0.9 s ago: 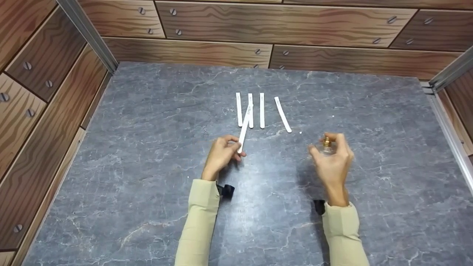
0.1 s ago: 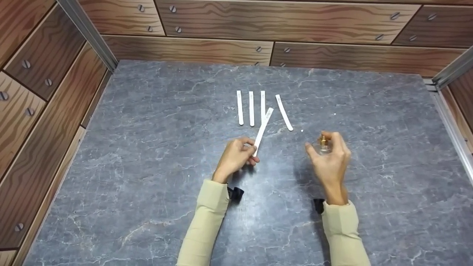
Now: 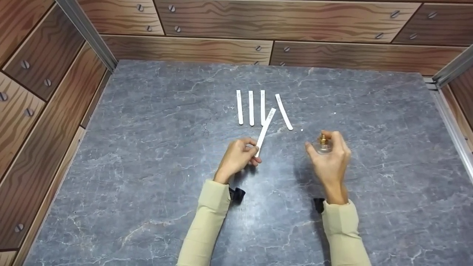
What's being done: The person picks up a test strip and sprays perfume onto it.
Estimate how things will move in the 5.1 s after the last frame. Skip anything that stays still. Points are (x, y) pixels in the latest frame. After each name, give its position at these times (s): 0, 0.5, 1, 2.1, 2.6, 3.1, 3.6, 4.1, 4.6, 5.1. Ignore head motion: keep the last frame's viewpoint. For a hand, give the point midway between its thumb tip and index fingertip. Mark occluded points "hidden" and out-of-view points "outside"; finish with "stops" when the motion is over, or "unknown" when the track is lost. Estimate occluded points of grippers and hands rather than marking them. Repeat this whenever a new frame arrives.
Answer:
white paper test strip: (265, 132) (274, 139) (277, 140) (277, 142) (278, 142) (277, 142) (276, 140) (262, 135) (245, 123) (232, 110)
glass perfume bottle with gold sprayer: (324, 147) (322, 148) (321, 148) (321, 148) (323, 148) (323, 148) (325, 148) (335, 151) (328, 147) (325, 146)
left hand: (266, 151) (274, 157) (275, 157) (275, 158) (276, 159) (275, 159) (274, 157) (263, 152) (248, 142) (239, 133)
right hand: (318, 142) (317, 143) (317, 144) (318, 143) (319, 145) (320, 145) (321, 144) (330, 146) (327, 141) (329, 141)

